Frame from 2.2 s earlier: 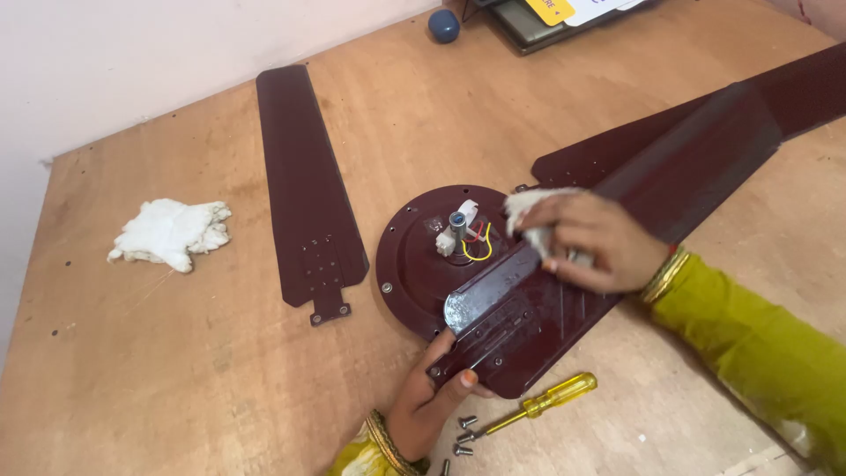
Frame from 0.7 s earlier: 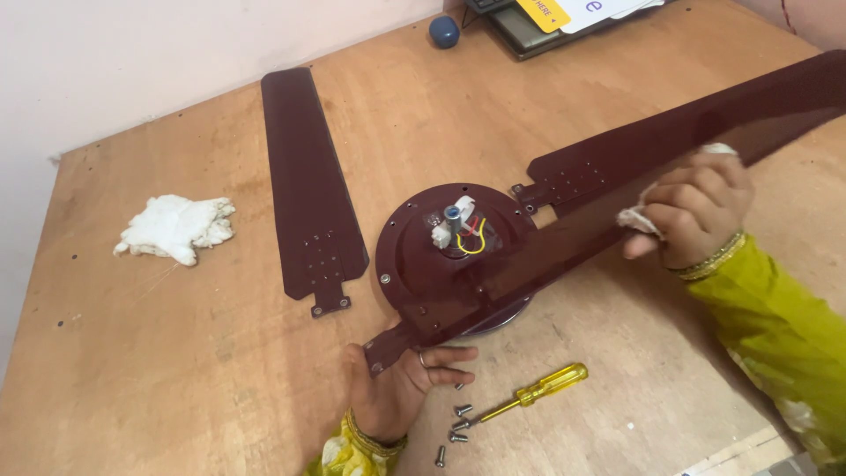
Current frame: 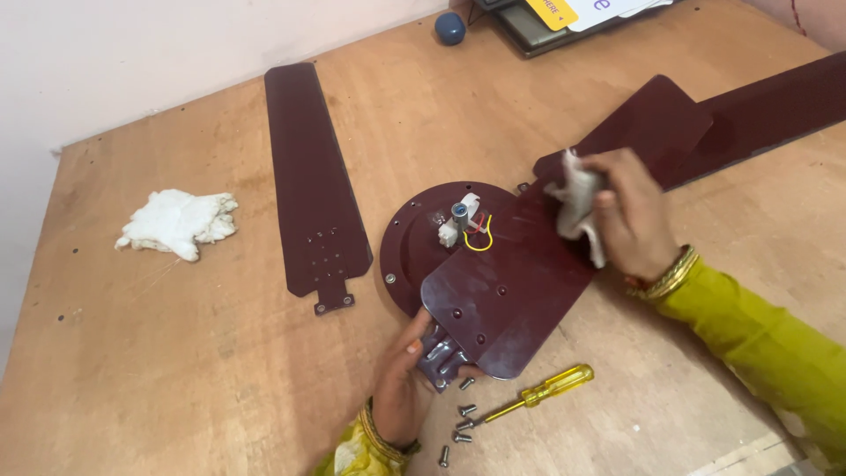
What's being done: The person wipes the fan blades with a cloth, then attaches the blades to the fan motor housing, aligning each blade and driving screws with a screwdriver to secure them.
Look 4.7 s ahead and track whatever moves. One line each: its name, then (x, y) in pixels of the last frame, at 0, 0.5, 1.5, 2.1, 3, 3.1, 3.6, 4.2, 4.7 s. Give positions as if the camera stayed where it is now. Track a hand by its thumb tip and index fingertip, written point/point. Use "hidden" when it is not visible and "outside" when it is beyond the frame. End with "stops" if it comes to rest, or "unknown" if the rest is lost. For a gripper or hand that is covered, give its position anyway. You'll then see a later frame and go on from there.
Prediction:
maroon fan blade: (582, 225) (593, 212) (604, 214) (620, 211) stops
off-white wiping cloth: (578, 205) (501, 305) (507, 322) (487, 296) (498, 264) (474, 292) (542, 266) (507, 279) (572, 244)
left hand: (414, 339)/(444, 295) (455, 361)/(449, 311) (468, 370)/(455, 313) (465, 367)/(457, 309) (467, 364)/(456, 304) (463, 364)/(456, 307) (419, 358)/(453, 307) (419, 362)/(447, 311) (460, 376)/(451, 309)
right hand: (599, 188)/(587, 165) (497, 371)/(466, 307) (527, 361)/(534, 343) (516, 316)/(496, 294) (507, 294)/(501, 265) (495, 331)/(472, 299) (559, 268)/(563, 278) (499, 347)/(466, 298) (563, 249)/(565, 241)

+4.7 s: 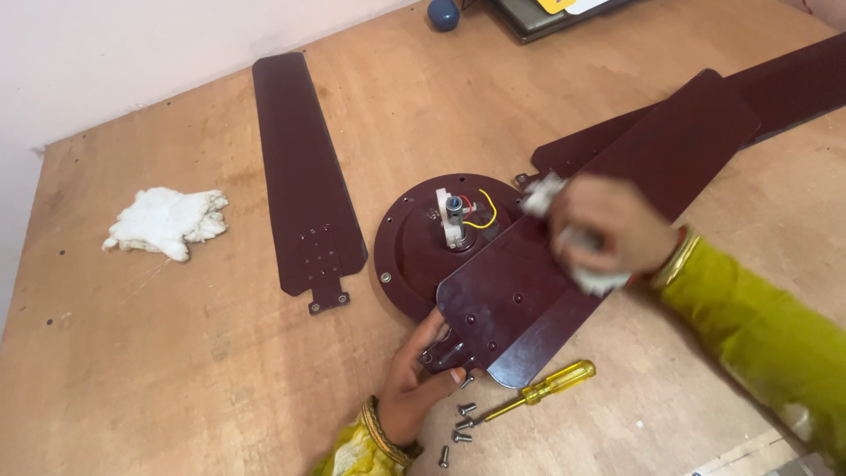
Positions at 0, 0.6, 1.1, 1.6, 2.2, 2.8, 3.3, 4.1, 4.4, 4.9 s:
maroon fan blade: (615, 208) (592, 209) (605, 201) (609, 201) (609, 202) (612, 204) (616, 203) (619, 208) (619, 202) (606, 211)
off-white wiping cloth: (571, 238) (591, 183) (478, 339) (485, 298) (538, 253) (545, 235) (534, 284) (571, 204) (491, 321) (573, 173)
left hand: (459, 374)/(449, 306) (465, 374)/(452, 304) (460, 379)/(455, 324) (443, 365)/(454, 307) (412, 351)/(452, 302) (407, 353)/(453, 301) (412, 357)/(456, 305) (467, 373)/(456, 303) (460, 376)/(457, 307) (458, 367)/(450, 301)
right hand: (562, 243)/(564, 236) (577, 189)/(600, 142) (502, 396)/(453, 351) (499, 353)/(458, 301) (553, 291)/(516, 288) (566, 247)/(539, 252) (516, 335)/(488, 282) (540, 232)/(547, 170) (489, 388)/(453, 328) (574, 180)/(561, 138)

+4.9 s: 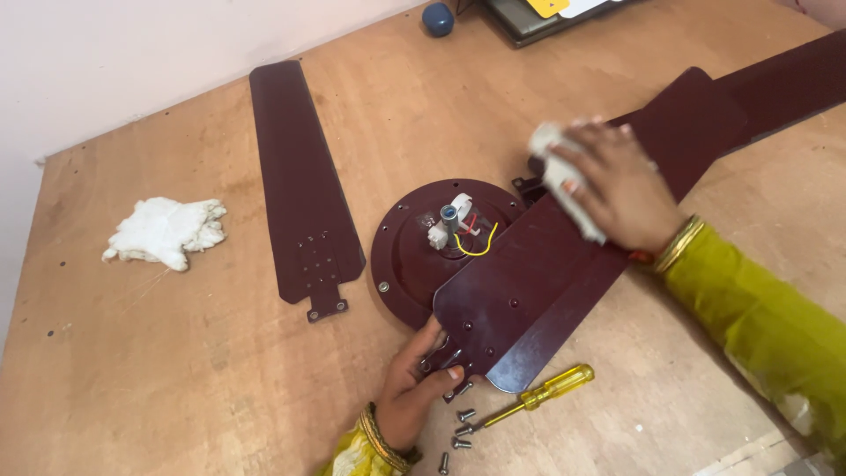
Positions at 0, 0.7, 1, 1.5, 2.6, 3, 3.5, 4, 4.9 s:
maroon fan blade: (601, 216) (579, 204) (578, 203) (580, 207) (543, 139) (512, 141) (489, 146) (204, 148) (119, 202)
off-white wiping cloth: (568, 178) (573, 196) (512, 287) (640, 124) (566, 273) (537, 327) (537, 342) (549, 273) (580, 197)
left hand: (456, 375)/(447, 308) (472, 382)/(459, 311) (471, 375)/(457, 307) (470, 382)/(460, 314) (464, 368)/(463, 324) (468, 377)/(472, 328) (465, 367)/(487, 375) (358, 317)/(402, 334) (175, 321)/(157, 310)
right hand: (569, 185)/(556, 143) (550, 216)/(568, 161) (491, 326)/(491, 250) (615, 132)/(642, 97) (553, 237)/(542, 230) (519, 318)/(507, 273) (523, 318)/(509, 311) (561, 233)/(546, 206) (600, 156)/(616, 111)

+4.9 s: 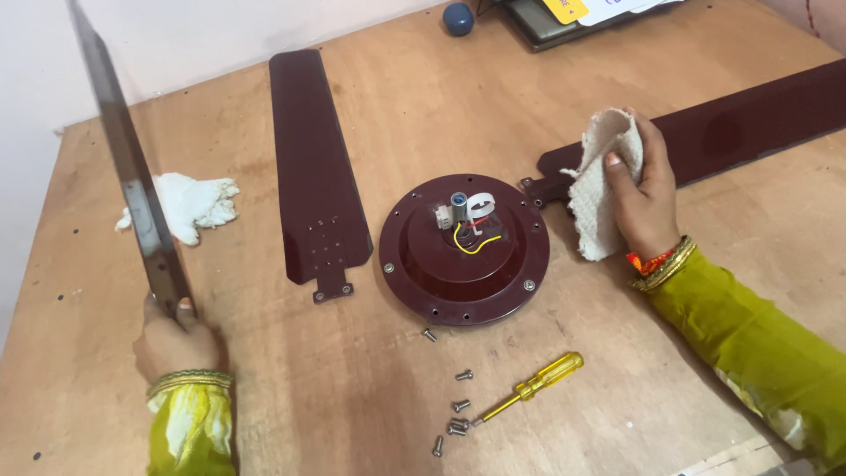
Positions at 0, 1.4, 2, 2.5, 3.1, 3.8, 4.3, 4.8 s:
maroon fan blade: (136, 178) (199, 210) (206, 200) (203, 215) stops
off-white wiping cloth: (601, 182) (684, 260) stops
left hand: (182, 300)/(164, 289) (219, 334)/(178, 299) (239, 320)/(191, 283) (457, 372)/(468, 340) (450, 368)/(464, 343) (447, 367)/(466, 338) (477, 415)/(457, 370) (461, 392)/(465, 381)
right hand: (610, 158)/(628, 115) (558, 228)/(548, 175) (556, 218)/(552, 180) (565, 231)/(555, 190) (569, 262)/(554, 180) (621, 211)/(581, 168) (571, 231)/(545, 186) (571, 224)/(550, 181)

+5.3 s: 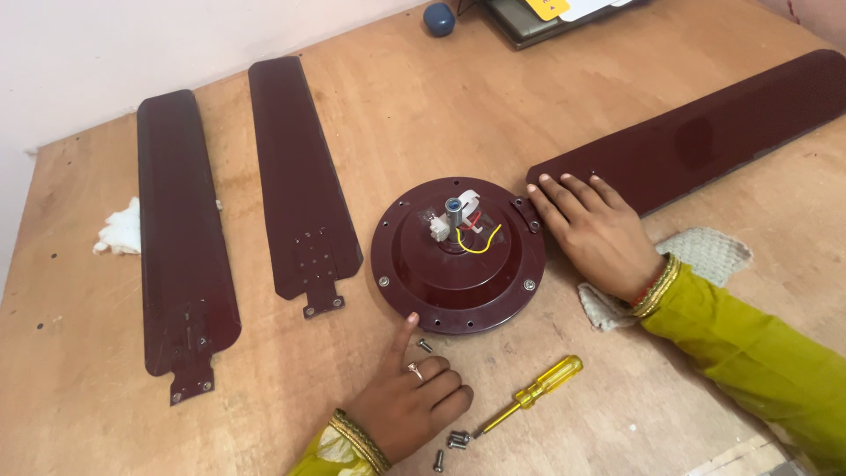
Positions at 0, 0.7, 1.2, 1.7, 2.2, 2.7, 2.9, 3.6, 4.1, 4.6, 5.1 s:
maroon fan blade: (691, 138) (681, 143) (681, 143) (681, 143) (681, 143) (681, 143) (681, 143) (681, 143) (681, 143) (681, 143) (663, 146)
small silver screw: hidden (507, 314) (538, 204) (520, 201) (513, 197) (510, 198) (518, 202) stops
left hand: (450, 399)/(456, 397) (500, 323)/(491, 314) (556, 349)/(557, 315) (546, 341)/(553, 315) stops
right hand: (561, 222)/(536, 182) (526, 325)/(510, 292) (553, 205)/(544, 190) (528, 202)/(522, 189) (530, 202)/(515, 195) (542, 206)/(512, 195) (537, 209)/(521, 199) (522, 212)/(525, 194) (525, 202)/(534, 191) (526, 208)/(526, 199) (590, 271)/(539, 192)

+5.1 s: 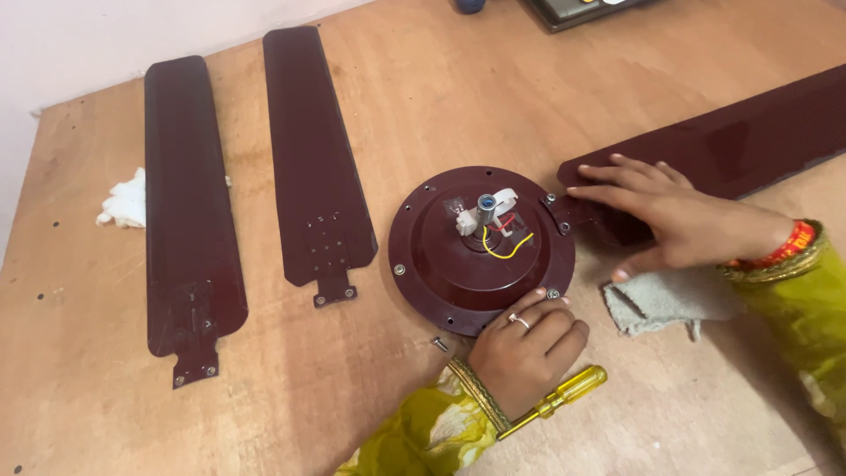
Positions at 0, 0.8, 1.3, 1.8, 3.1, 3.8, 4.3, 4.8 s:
small silver screw: hidden hidden hidden (564, 320) (568, 224) stops
left hand: (572, 350)/(582, 325) (577, 339)/(583, 317) (583, 339)/(568, 322) (570, 322)/(554, 308) (570, 342)/(582, 314) (576, 347)/(585, 316) (570, 348)/(583, 317) (569, 350)/(584, 319)
right hand: (620, 278)/(573, 189) (609, 289)/(561, 202) (585, 353)/(596, 327) (581, 330)/(576, 310) (580, 228)/(572, 212) (576, 230)/(568, 220) (582, 228)/(564, 216) (573, 226)/(567, 212)

